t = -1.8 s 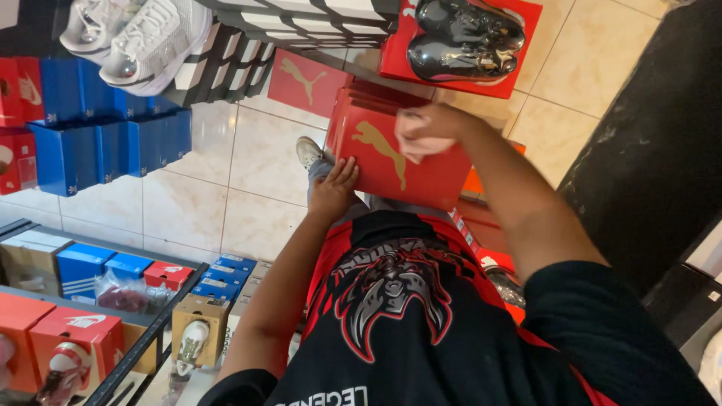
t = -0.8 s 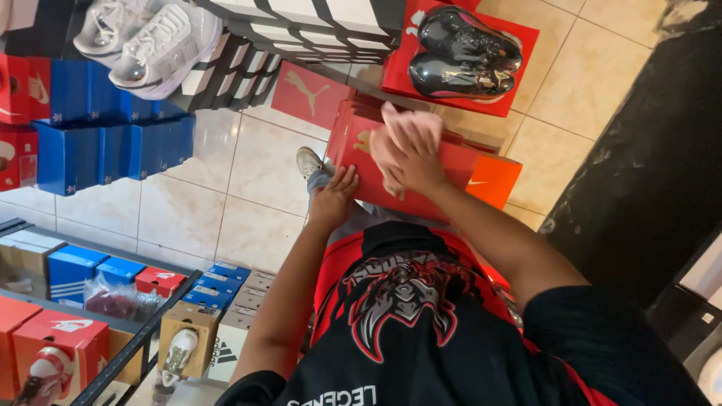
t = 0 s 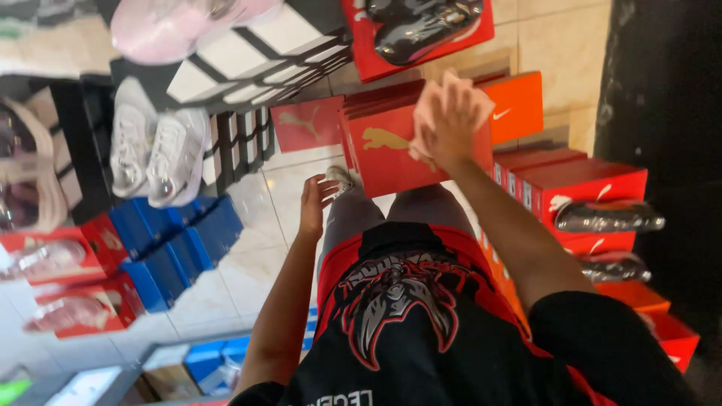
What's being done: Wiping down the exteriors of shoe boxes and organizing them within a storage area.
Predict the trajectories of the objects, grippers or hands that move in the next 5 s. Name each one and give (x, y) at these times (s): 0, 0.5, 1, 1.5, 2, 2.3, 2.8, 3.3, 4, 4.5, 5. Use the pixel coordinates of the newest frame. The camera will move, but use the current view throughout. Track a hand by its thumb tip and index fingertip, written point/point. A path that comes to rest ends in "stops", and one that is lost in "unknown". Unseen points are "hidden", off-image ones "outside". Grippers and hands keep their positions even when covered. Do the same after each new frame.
pink cleaning cloth: (449, 118) (464, 151) (472, 135) (463, 157) (456, 151) (412, 139) (454, 104) (455, 108) (414, 182) (442, 176) (439, 164)
red Puma shoe box: (415, 144) (415, 144) (415, 144) (413, 146) (412, 144) (412, 141) (411, 145) (409, 142) (408, 149) (397, 152) (405, 135)
left hand: (310, 179)/(325, 176) (334, 176)/(337, 170) (354, 164)/(358, 160) (366, 162)/(343, 149) (366, 166)/(343, 150) (366, 161)/(343, 144) (370, 160)/(346, 142) (366, 161)/(343, 145) (392, 128)/(380, 115) (387, 125)/(375, 118) (390, 110)/(375, 108)
right hand: (416, 128)/(428, 98) (430, 157)/(451, 131) (440, 149)/(447, 118) (447, 182)/(443, 155) (448, 167)/(430, 151) (404, 160)/(398, 133) (456, 95)/(464, 86) (460, 100)/(471, 94) (424, 189)/(426, 188) (452, 184)/(443, 178) (449, 176)/(433, 161)

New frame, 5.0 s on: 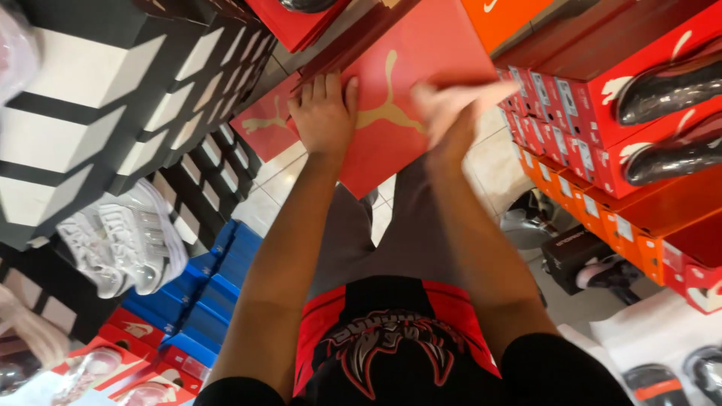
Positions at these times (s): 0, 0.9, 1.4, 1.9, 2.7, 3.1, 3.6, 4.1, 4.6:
pink cleaning cloth: (457, 105) (456, 54) (365, 37) (374, 53) (307, 141) (339, 119) (343, 84) (280, 121) (380, 0)
red Puma shoe box: (393, 96) (388, 72) (377, 81) (373, 73) (427, 51) (415, 57) (361, 86) (366, 92) (361, 86)
left hand: (354, 82)/(334, 88) (304, 126)/(283, 109) (301, 139)/(282, 124) (295, 148)/(272, 133) (345, 162)/(320, 144) (382, 123)/(367, 94) (285, 143)/(256, 132) (301, 150)/(280, 137) (280, 142)/(258, 130)
right hand: (474, 118)/(448, 103) (392, 103)/(394, 65) (340, 99)/(322, 69) (358, 101)/(332, 59) (390, 36)/outside (392, 29)/outside (337, 139)/(310, 111) (276, 129)/(283, 100) (354, 28)/(345, 2)

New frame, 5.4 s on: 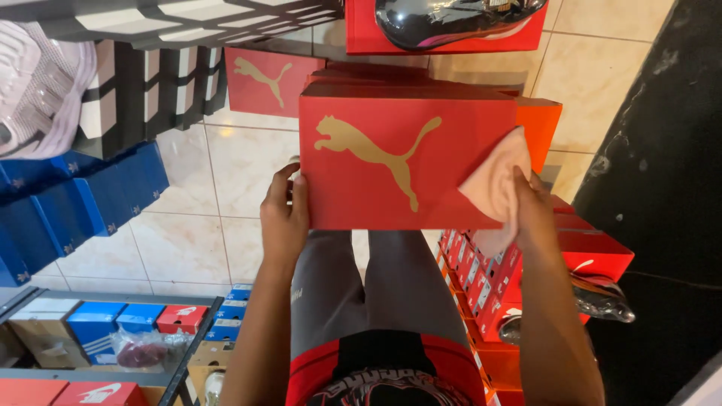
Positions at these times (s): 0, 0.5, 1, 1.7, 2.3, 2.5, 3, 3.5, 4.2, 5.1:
pink cleaning cloth: (499, 186) (604, 169) (562, 130) (437, 53) (477, 54) (511, 58) (517, 52) (529, 52) (483, 52) (527, 287)
red Puma shoe box: (406, 161) (454, 136) (464, 101) (453, 97) (448, 92) (443, 95) (450, 99) (451, 98) (450, 103) (394, 160)
left hand: (300, 177)/(301, 166) (304, 128)/(318, 88) (288, 50)/(325, 71) (315, 18)/(347, 59) (308, 8)/(337, 37) (311, 7)/(337, 44) (310, 17)/(337, 55) (308, 18)/(332, 41) (310, 15)/(322, 39) (328, 171)/(301, 132)
right hand: (520, 172)/(522, 165) (580, 158)/(623, 122) (517, 172)/(572, 147) (369, 77)/(386, 30) (424, 76)/(444, 32) (449, 64)/(485, 20) (437, 67)/(467, 11) (467, 69)/(492, 25) (488, 73)/(493, 43) (493, 257)/(473, 245)

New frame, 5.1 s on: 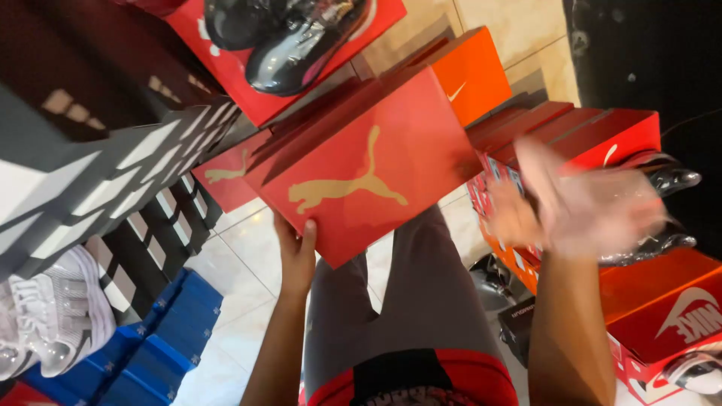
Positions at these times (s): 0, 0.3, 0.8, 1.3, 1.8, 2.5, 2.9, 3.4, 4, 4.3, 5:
pink cleaning cloth: (587, 205) (453, 168) (622, 157) (684, 168) (693, 157) (647, 112) (607, 99) (589, 98) (568, 82) (539, 91) (533, 73)
red Puma shoe box: (367, 169) (342, 186) (485, 178) (557, 164) (575, 144) (541, 132) (515, 118) (513, 109) (484, 113) (473, 109) (471, 108)
left hand: (312, 218)/(276, 199) (282, 232)/(280, 229) (435, 259)/(407, 240) (499, 230)/(462, 210) (517, 200)/(472, 180) (496, 193)/(467, 182) (473, 170)/(448, 160) (471, 159)/(441, 145) (446, 160)/(426, 157) (445, 151)/(418, 146) (451, 156)/(419, 146)
right hand: (527, 196)/(502, 195) (440, 184)/(448, 178) (621, 174)/(603, 156) (682, 169)/(650, 153) (669, 155)/(668, 146) (633, 113)/(622, 108) (590, 98)/(583, 96) (575, 98)/(569, 95) (546, 80)/(557, 88) (525, 90)/(521, 89) (527, 68)/(519, 70)

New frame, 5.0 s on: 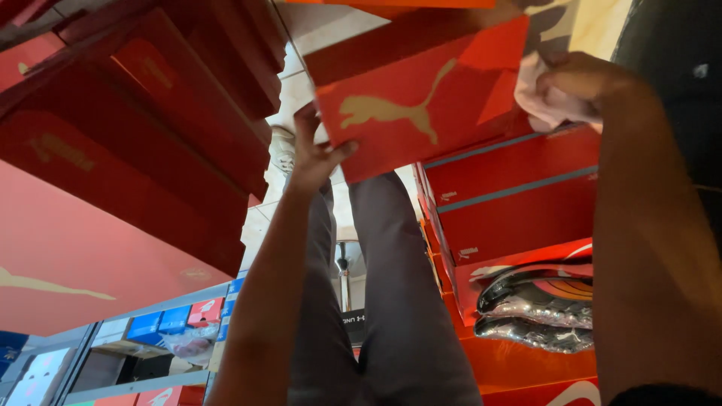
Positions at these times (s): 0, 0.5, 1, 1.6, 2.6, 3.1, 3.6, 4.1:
pink cleaning cloth: (547, 99) (540, 56) (507, 46) (467, 25) (480, 68) (420, 99) (388, 60) (309, 63)
red Puma shoe box: (420, 99) (397, 104) (379, 106) (375, 93) (431, 59) (416, 81) stops
stack of orange Nike shoe boxes: (406, 6) (406, 6) (406, 6) (406, 6) (406, 6) (406, 6) (312, 25) (322, 31)
left hand: (355, 147)/(321, 106) (367, 183)/(305, 143) (366, 176)/(310, 145) (348, 148)/(297, 116) (362, 99)/(345, 62) (268, 60)/(256, 39) (243, 1)/outside (207, 3)/outside
right hand: (544, 88)/(538, 81) (549, 37)/(542, 20) (524, 32)/(509, 10) outside (482, 32)/(512, 4) (424, 66)/(417, 45) (401, 14)/(389, 16) (329, 24)/(317, 27)

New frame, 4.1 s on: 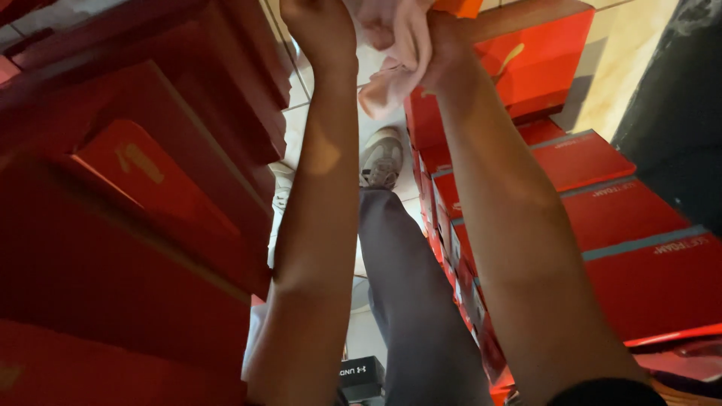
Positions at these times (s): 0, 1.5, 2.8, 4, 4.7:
pink cleaning cloth: (393, 56) (262, 263) (335, 60) (232, 224) outside
red Puma shoe box: (195, 4) (195, 4) (183, 23) outside hidden
stack of orange Nike shoe boxes: (457, 7) outside stops
left hand: outside (235, 253)/(233, 237) (227, 29)/(235, 35) (162, 208)/(174, 209) outside
right hand: (418, 18)/(407, 19) (249, 255)/(262, 218) (330, 65)/(346, 30) (212, 210)/(214, 153) outside

